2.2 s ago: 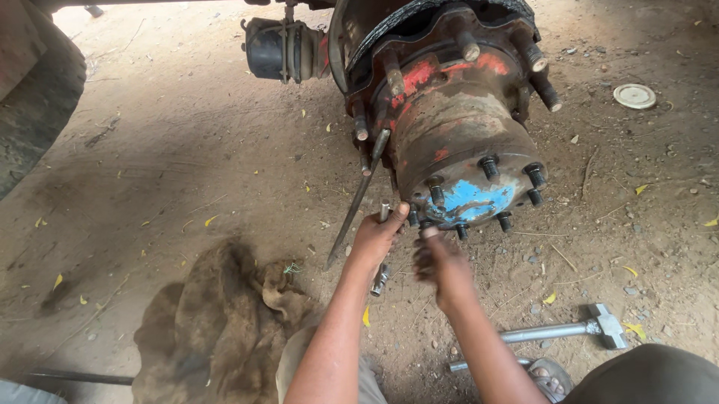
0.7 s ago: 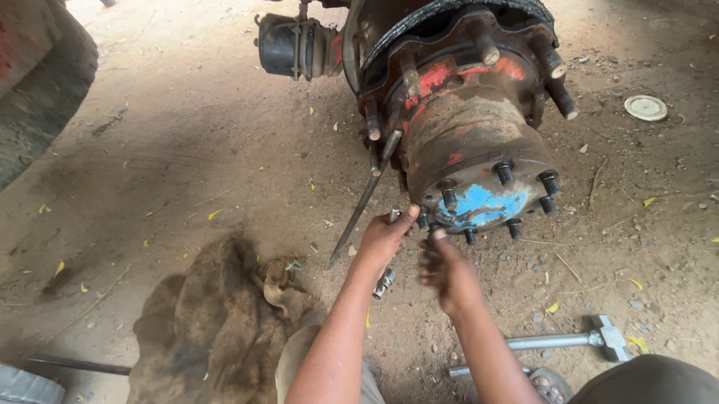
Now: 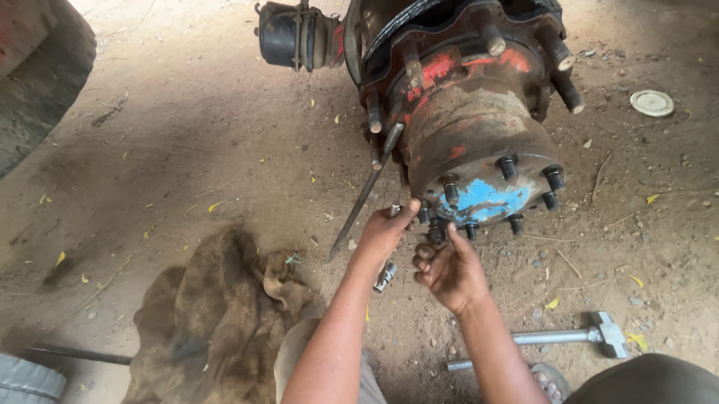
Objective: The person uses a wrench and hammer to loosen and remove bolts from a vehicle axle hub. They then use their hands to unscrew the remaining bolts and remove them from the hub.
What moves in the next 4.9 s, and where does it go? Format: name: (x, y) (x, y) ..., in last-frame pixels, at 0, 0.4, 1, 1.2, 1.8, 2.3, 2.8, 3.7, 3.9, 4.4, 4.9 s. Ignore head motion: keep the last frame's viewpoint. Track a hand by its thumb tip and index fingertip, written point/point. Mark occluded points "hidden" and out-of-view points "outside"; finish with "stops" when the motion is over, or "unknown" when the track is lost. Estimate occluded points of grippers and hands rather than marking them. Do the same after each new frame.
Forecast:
right hand: (440, 226)/(422, 243) (428, 227)/(428, 242) (427, 221)/(427, 243) (422, 231)/(429, 248) (427, 226)/(427, 244) (443, 222)/(433, 239) (450, 226)/(428, 244) (448, 224)/(433, 240) (436, 225)/(430, 242) (448, 225)/(425, 241) (436, 228)/(429, 246)

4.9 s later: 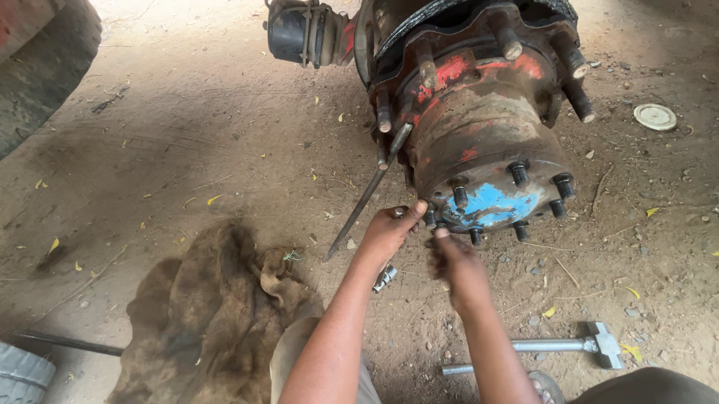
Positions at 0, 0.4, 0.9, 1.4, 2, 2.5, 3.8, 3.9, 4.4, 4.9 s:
right hand: (440, 231)/(432, 249) (433, 235)/(438, 253) (441, 229)/(435, 244) (458, 228)/(433, 245) (460, 229)/(437, 245) (452, 231)/(443, 245) (459, 231)/(433, 245) stops

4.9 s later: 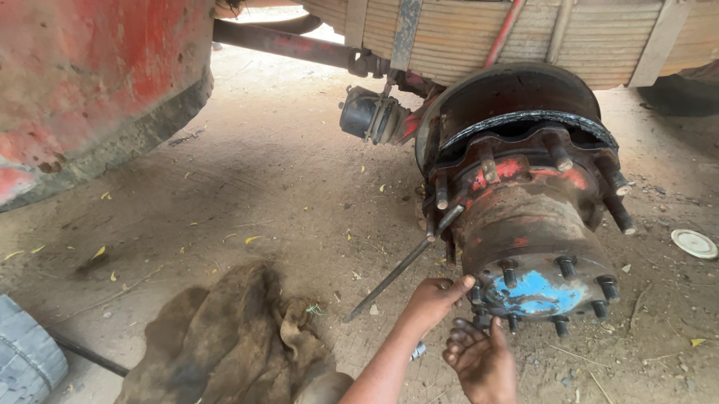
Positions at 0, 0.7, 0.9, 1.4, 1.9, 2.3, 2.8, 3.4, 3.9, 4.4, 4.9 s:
left hand: (471, 282)/(456, 307) (470, 281)/(455, 307) (470, 281)/(455, 307) (466, 281)/(448, 307) (466, 282)/(451, 308) (466, 283)/(452, 308) (467, 282)/(452, 309) (470, 279)/(454, 304) (472, 280)/(458, 305) (473, 281)/(460, 305) (460, 300)/(473, 316)
right hand: (497, 318)/(464, 325) (492, 318)/(473, 322) (479, 320)/(471, 327) (475, 321)/(475, 326) (487, 321)/(466, 329) (486, 319)/(470, 327) (494, 319)/(480, 325) (492, 310)/(484, 305) stops

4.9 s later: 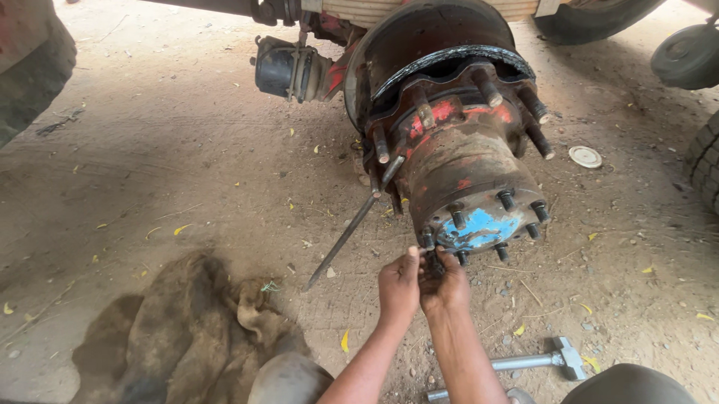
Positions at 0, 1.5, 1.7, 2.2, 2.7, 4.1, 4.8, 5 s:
dark hex nut: (433, 265) (435, 265) (434, 266) (456, 296) outside hidden hidden hidden
long steel socket wrench bar: hidden hidden hidden hidden (342, 241) (457, 290) outside outside
left hand: (414, 249)/(427, 260) (423, 256)/(425, 254) (423, 259)/(426, 257) (402, 245)/(406, 247) (383, 252)/(380, 257) (644, 311)/(650, 342) (435, 293)/(428, 291) (430, 301)/(417, 300)
right hand: (441, 250)/(436, 249) (444, 247)/(440, 247) (444, 252)/(439, 250) (458, 290)/(456, 286) outside outside outside outside

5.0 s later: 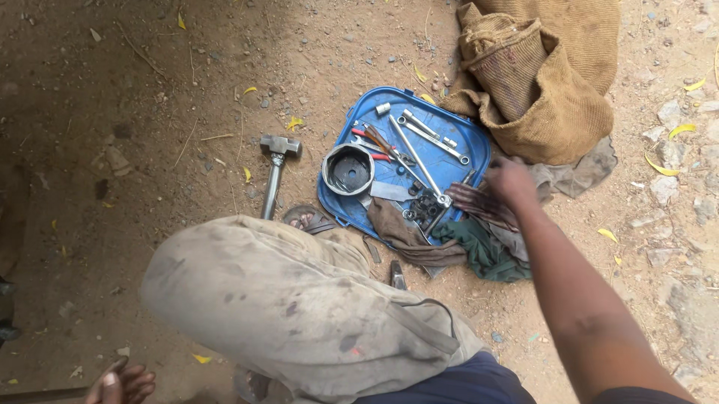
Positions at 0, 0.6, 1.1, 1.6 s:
maroon striped rag: (483, 202) (524, 205) (560, 123) hidden
left hand: (105, 345)/(123, 333) (140, 344)/(153, 329) (140, 344)/(154, 332) (120, 350)/(143, 318)
right hand: (478, 167)/(486, 156) (533, 187)/(539, 175) (545, 94)/(545, 65) (71, 228)/outside

